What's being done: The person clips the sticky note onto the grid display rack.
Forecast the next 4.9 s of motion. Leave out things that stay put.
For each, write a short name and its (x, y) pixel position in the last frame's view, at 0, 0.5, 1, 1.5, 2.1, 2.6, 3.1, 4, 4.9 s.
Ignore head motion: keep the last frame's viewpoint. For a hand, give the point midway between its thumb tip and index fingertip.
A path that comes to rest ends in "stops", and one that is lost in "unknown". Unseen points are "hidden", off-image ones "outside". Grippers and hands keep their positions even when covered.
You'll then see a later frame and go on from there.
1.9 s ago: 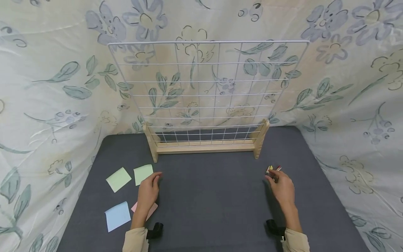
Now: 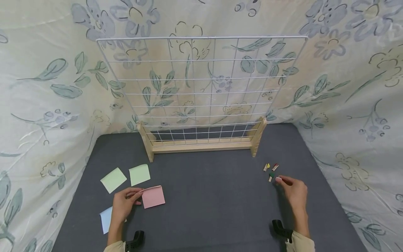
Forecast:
pink sticky note: (153, 197) (156, 184) (158, 176) (157, 164) (155, 154) (153, 142) (150, 130) (145, 111) (136, 83)
wooden clip with white heart: (278, 181) (257, 173) (244, 166) (234, 155) (223, 144) (217, 136) (210, 124) (198, 104) (181, 73)
left hand: (143, 192) (145, 180) (150, 171) (147, 157) (146, 146) (143, 134) (140, 120) (137, 99) (127, 71)
right hand: (281, 179) (260, 171) (246, 164) (236, 153) (225, 141) (218, 132) (211, 121) (199, 100) (181, 69)

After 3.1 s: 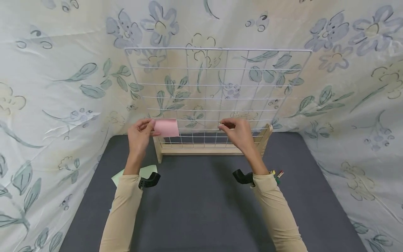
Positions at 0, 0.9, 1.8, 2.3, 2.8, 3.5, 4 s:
pink sticky note: (166, 128) (166, 110) (162, 86) (157, 73) (157, 67) (157, 64) (159, 64)
wooden clip with white heart: (220, 127) (210, 107) (198, 79) (179, 57) (160, 41) (155, 44) (154, 45)
left hand: (155, 120) (155, 101) (149, 75) (145, 61) (144, 52) stops
right hand: (220, 124) (211, 104) (197, 75) (179, 52) (157, 33) (151, 39) (150, 40)

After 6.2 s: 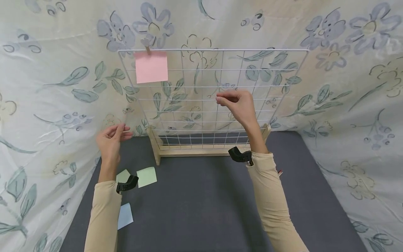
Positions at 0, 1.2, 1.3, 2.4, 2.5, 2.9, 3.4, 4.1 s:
left hand: (125, 124) (103, 170) (102, 175) (105, 204) (108, 207) (115, 213) stops
right hand: (219, 97) (273, 141) (276, 147) (281, 180) (280, 180) (278, 182) (280, 182) (274, 184)

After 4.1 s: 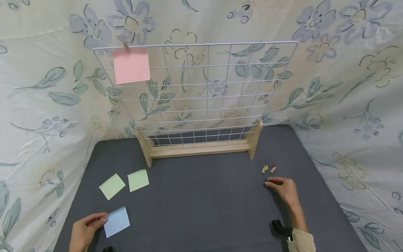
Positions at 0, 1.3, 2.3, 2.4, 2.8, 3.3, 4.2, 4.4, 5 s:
blue sticky note: (117, 222) (138, 204) (151, 191) (153, 190) (162, 182) (166, 168) (174, 148) (176, 145) (179, 130)
wooden clip with green heart: (266, 184) (257, 178) (245, 170) (245, 168) (238, 161) (230, 154) (221, 138) (219, 136) (215, 117)
left hand: (106, 220) (127, 198) (143, 183) (145, 182) (154, 174) (156, 162) (163, 141) (165, 137) (167, 121)
right hand: (268, 181) (259, 175) (247, 166) (246, 165) (239, 158) (232, 152) (222, 136) (221, 133) (216, 114)

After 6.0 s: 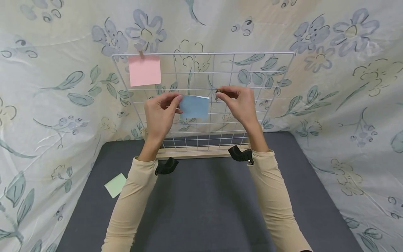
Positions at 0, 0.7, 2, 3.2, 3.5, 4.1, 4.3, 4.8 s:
blue sticky note: (195, 107) (189, 83) (188, 73) (191, 71) (189, 70) stops
wooden clip with green heart: (217, 94) (217, 78) (187, 49) stops
left hand: (183, 96) (175, 69) (174, 57) (176, 56) (176, 55) (174, 57) (175, 62) (177, 78)
right hand: (218, 92) (219, 74) (186, 42) (184, 45) (185, 44) (196, 49) (201, 55) (206, 73)

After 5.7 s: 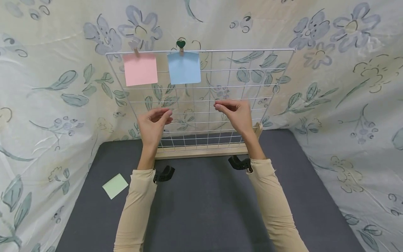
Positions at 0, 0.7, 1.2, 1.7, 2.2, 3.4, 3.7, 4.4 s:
light green sticky note: hidden (138, 179) (138, 179) (138, 179) (138, 179) (144, 178) (147, 180) (149, 180)
left hand: (171, 110) (169, 133) (167, 153) (159, 171) (146, 179) (133, 179) (137, 180) (137, 178)
right hand: (217, 104) (225, 124) (233, 140) (245, 155) (269, 166) (277, 171) (276, 172) (272, 165)

